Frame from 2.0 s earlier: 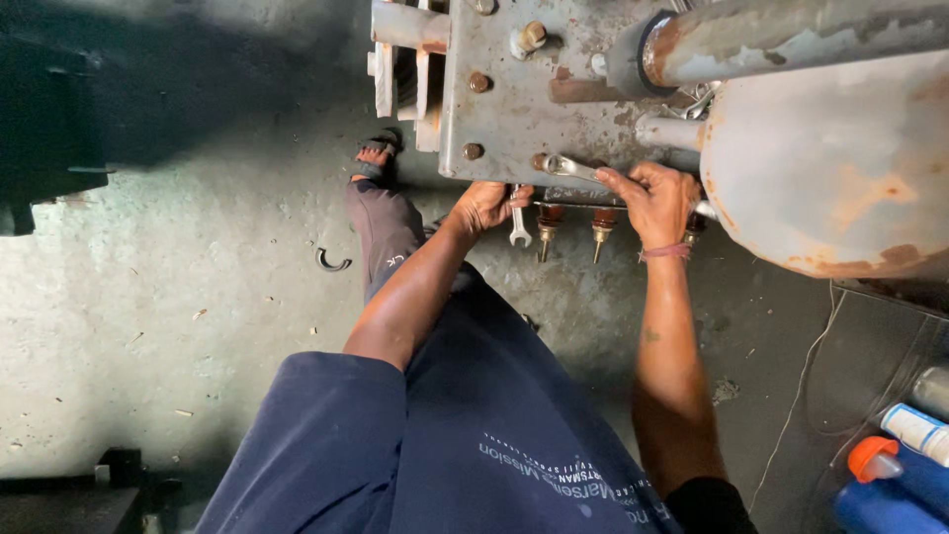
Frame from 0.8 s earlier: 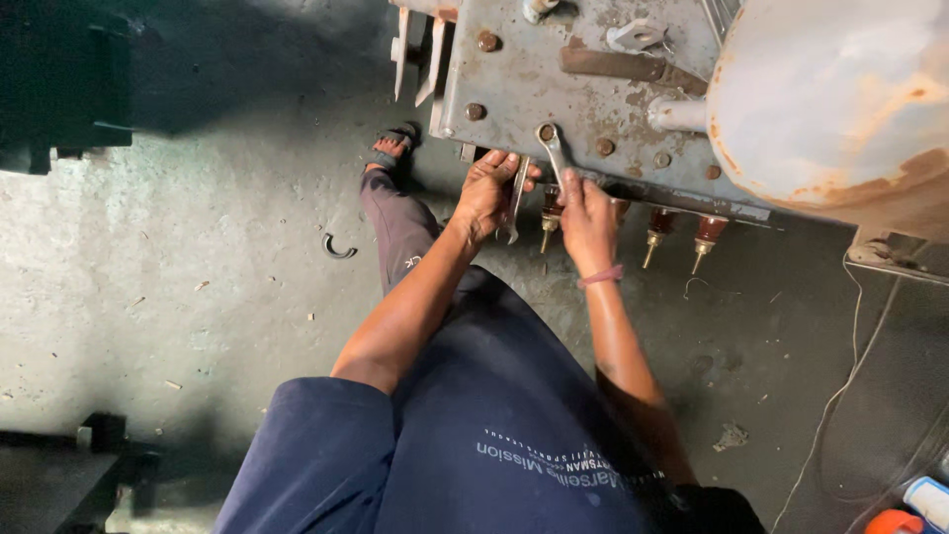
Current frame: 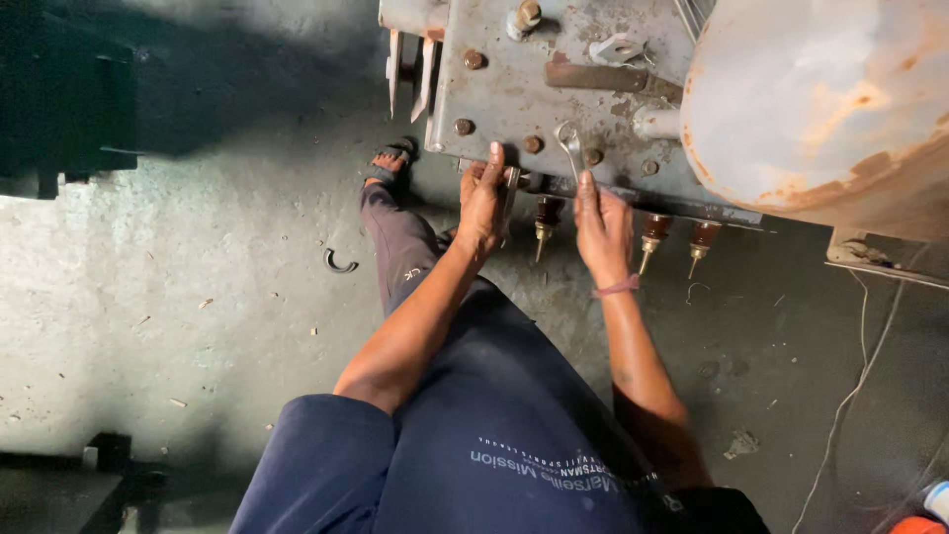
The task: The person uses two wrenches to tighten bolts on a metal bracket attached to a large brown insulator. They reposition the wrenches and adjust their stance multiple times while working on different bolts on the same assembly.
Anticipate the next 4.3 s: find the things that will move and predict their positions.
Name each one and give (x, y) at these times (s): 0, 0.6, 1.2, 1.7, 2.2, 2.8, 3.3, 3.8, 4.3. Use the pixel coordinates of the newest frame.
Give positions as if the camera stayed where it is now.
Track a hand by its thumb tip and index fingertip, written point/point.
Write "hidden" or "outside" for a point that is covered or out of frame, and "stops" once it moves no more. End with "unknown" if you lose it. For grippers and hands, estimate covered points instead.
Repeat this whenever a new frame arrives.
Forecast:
long silver ring wrench: (586, 185) (564, 188) (555, 189) (576, 164) (635, 129) (556, 173) (627, 127) (616, 151) (568, 169)
left hand: (500, 147)/(502, 165) (537, 131)/(483, 127) (540, 134)/(485, 125) (542, 126)/(496, 125) (549, 105)/(489, 119) (541, 104)/(491, 118) (547, 106)/(492, 116) (543, 101)/(488, 114) (545, 102)/(486, 111)
right hand: (583, 175)/(579, 213) (549, 165)/(570, 197) (558, 167)/(567, 198) (567, 149)/(574, 169) (575, 128)/(591, 151) (563, 135)/(554, 160) (564, 116)/(589, 138) (568, 117)/(581, 142) (575, 111)/(575, 138)

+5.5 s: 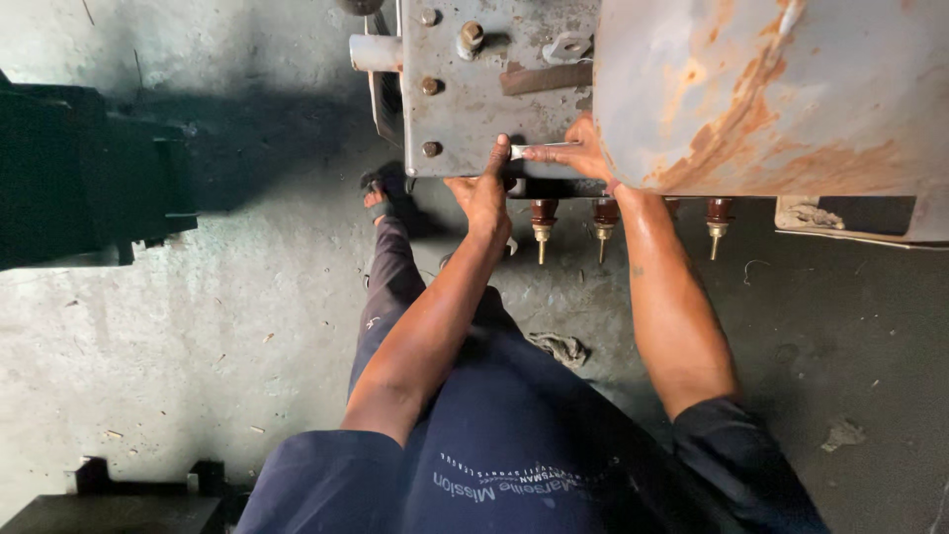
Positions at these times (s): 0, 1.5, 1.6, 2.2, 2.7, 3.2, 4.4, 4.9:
long silver ring wrench: (575, 153) (544, 221) (540, 216) (596, 166) (552, 211) (582, 170) (550, 164) (536, 160)
left hand: (504, 140)/(460, 142) (523, 120)/(485, 142) (516, 122)/(481, 136) (517, 123)/(474, 143) (511, 117)/(504, 122) (507, 124)/(479, 137) (504, 147)/(473, 141) (501, 139)/(478, 144)
right hand: (523, 163)/(593, 154) (533, 197)/(561, 220) (530, 206)/(549, 236) (554, 155)/(601, 174) (542, 187)/(554, 222) (544, 155)/(586, 158) (666, 117)/(658, 126) (707, 141)/(664, 127)

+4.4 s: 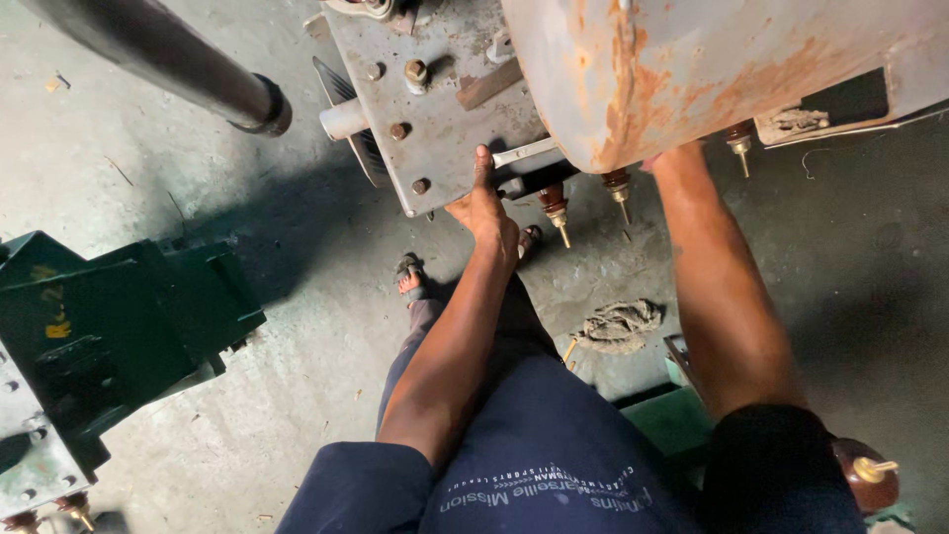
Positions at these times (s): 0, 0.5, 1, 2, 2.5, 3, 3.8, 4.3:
long silver ring wrench: (537, 147) (521, 149) (583, 138) (535, 146) (570, 138) (571, 139) (573, 142) (629, 169)
silver open-end wrench: hidden hidden hidden hidden hidden hidden (512, 251) (566, 186)
left hand: (486, 150)/(457, 155) (479, 144)/(463, 157) (480, 113)/(464, 153) (477, 152)/(463, 159) (475, 143)/(454, 155) (477, 112)/(487, 140) (517, 217)/(512, 201) (556, 151)/(545, 136)
right hand: (631, 53)/(630, 64) (685, 58)/(635, 63) (715, 127)/(680, 138) (721, 94)/(681, 76) (703, 76)/(656, 90) unknown

